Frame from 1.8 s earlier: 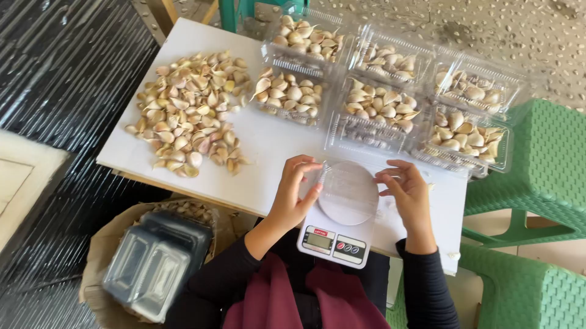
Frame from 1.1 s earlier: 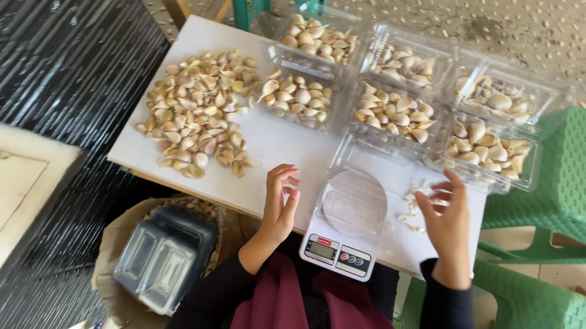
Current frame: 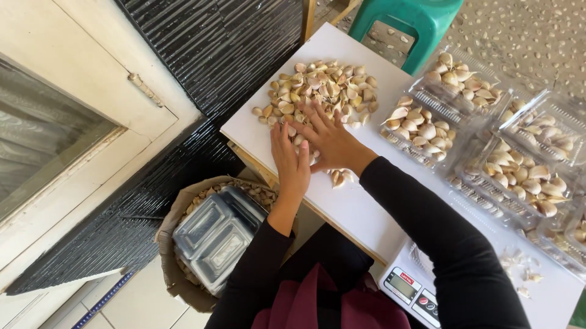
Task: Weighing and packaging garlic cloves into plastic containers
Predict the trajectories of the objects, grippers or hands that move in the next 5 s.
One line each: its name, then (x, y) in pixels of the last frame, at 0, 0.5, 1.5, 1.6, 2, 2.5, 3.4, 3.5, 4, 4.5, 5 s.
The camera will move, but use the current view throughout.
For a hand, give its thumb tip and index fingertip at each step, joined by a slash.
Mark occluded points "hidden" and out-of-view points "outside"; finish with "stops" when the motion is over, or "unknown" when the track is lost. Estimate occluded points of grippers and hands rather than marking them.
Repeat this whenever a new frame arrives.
handful of garlic cloves: (302, 137) (310, 139) (317, 146) (317, 147) (318, 144) (322, 137) (374, 149) (413, 169) (496, 264) (490, 264) (478, 241)
left hand: (305, 142)/(286, 122) (318, 146)/(297, 123) (329, 150)/(310, 128) (329, 150)/(311, 129) (328, 150)/(310, 130) (331, 152)/(312, 129) (369, 197)/(369, 173) (387, 211)/(396, 192) (441, 217)/(431, 195) (445, 224)/(442, 221) (454, 220)/(465, 205)
right hand: (305, 175)/(290, 122) (313, 166)/(302, 136) (316, 158)/(311, 144) (317, 157)/(310, 144) (318, 150)/(310, 145) (320, 148)/(321, 131) (386, 127)/(384, 137) (423, 150)/(419, 159) (508, 252)/(504, 258) (498, 252)/(496, 259) (482, 231)/(477, 229)

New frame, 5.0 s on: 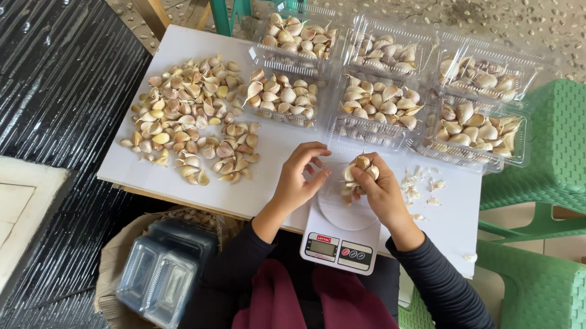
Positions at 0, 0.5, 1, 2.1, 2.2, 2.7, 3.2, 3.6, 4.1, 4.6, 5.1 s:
handful of garlic cloves: (360, 178) (380, 173) (403, 182) (404, 187) (402, 189) (386, 193) (372, 185) (365, 189) (349, 186) (351, 181) (355, 186)
left hand: (329, 169)/(329, 152) (322, 175)/(325, 156) (350, 203)/(357, 189) (363, 205)/(367, 196) (358, 202)/(365, 191) (336, 187)/(336, 178) (332, 195)/(336, 162) (326, 189)/(325, 170) (322, 186)/(324, 175) (322, 188)/(312, 186) (326, 192)/(318, 180)
right hand: (354, 169)/(352, 168) (375, 167)/(372, 165) (404, 178)/(395, 167) (409, 180)/(395, 169) (401, 189)/(391, 176) (369, 200)/(368, 191) (359, 191)/(356, 180) (352, 194)/(348, 180) (337, 190)/(331, 178) (340, 184)/(332, 172) (345, 189)/(339, 176)

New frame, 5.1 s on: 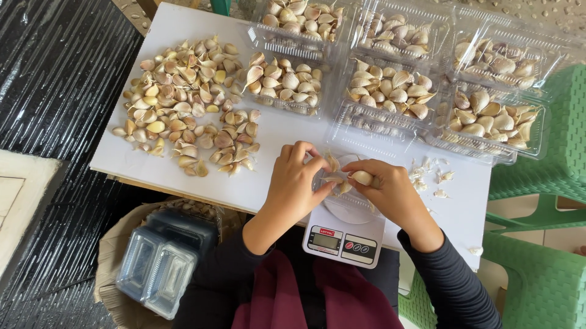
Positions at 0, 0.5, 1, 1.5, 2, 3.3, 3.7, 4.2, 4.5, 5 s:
left hand: (330, 184)/(322, 173) (326, 184)/(319, 181) (333, 182)/(328, 168) (326, 179)/(325, 171) (327, 180)/(324, 176) (341, 195)/(329, 161) (340, 190)/(329, 162) (337, 179)/(342, 171) stops
right hand: (349, 182)/(343, 169) (353, 186)/(347, 174) (358, 186)/(349, 174) (353, 186)/(346, 174) (348, 185)/(345, 176) (363, 181)/(362, 174) (358, 179)/(349, 170) (375, 168)/(363, 156) (363, 185)/(367, 169) (357, 184)/(355, 171)

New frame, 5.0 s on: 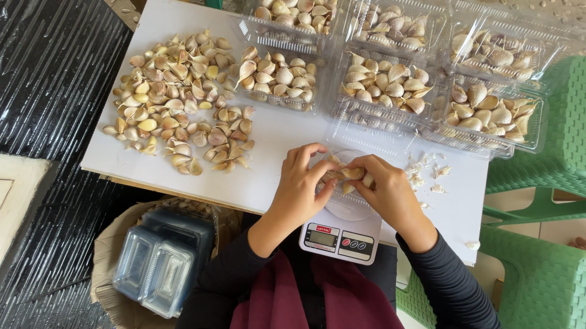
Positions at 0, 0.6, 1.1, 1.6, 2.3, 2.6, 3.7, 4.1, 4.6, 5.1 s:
handful of garlic cloves: (355, 175) (356, 175) (354, 176) (362, 175) (353, 181) (346, 179) (365, 182) (369, 183) (361, 187) (374, 185)
left hand: (332, 180)/(336, 170) (332, 179)/(330, 172) (342, 190)/(336, 163) (338, 183)/(335, 165) (324, 181)/(324, 163) (322, 185)/(323, 165) (350, 197)/(352, 180) (369, 194)/(372, 181) (370, 197)/(358, 193) (350, 184)/(352, 181)
right hand: (354, 181)/(351, 167) (353, 180)/(355, 167) (355, 179)/(355, 171) (359, 178)/(361, 168) (356, 196)/(353, 184) (345, 194)/(341, 187) (380, 176)/(366, 157) (374, 199)/(360, 161) (370, 191)/(361, 184) (371, 196)/(385, 182)

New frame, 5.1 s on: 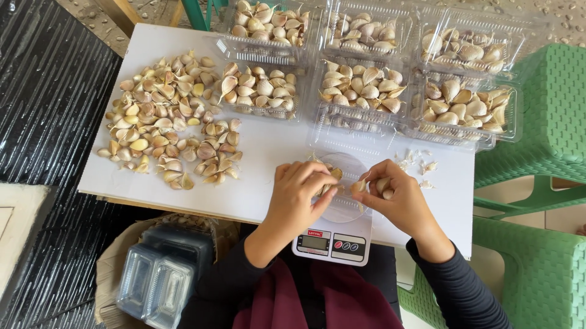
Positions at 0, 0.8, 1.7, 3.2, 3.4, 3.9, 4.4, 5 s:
handful of garlic cloves: (359, 186) (338, 186) (328, 185) (335, 185) (334, 186) (331, 188) stops
left hand: (333, 187)/(334, 184) (327, 187)/(329, 180) (306, 184)/(325, 179) (321, 188)/(327, 180) stops
right hand: (357, 197)/(369, 183) (358, 198)/(353, 188) (350, 206)/(351, 203) (353, 191)/(347, 177) (354, 191)/(349, 177) (349, 192)/(340, 184) (347, 197)/(339, 185) (352, 186)/(354, 177)

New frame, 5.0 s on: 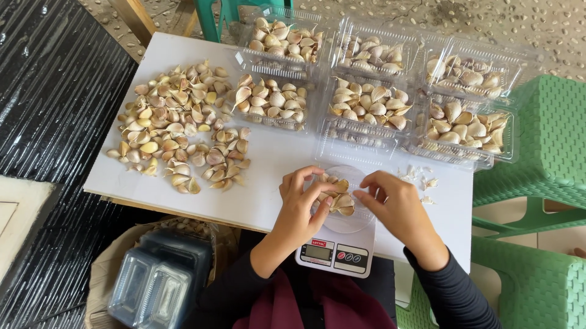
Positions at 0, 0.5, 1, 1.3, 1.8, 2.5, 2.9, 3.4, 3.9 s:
scrap of garlic skin: hidden hidden hidden hidden (373, 204) (366, 197) (368, 200) (391, 203) (424, 202)
left hand: (327, 198)/(334, 190) (346, 209)/(345, 209) (331, 197)/(333, 187) (333, 198)/(337, 190) (338, 200)/(343, 194) (368, 216)/(357, 194) (362, 200)/(364, 202) (386, 203)/(390, 205) (399, 205)/(400, 206)
right hand: (360, 196)/(362, 187) (371, 195)/(360, 185) (357, 190)/(356, 187) (358, 188)/(354, 184) (375, 211)/(372, 198) (363, 202)/(368, 193) (369, 203)/(372, 197) (394, 203)/(398, 201) (430, 199)/(432, 200)

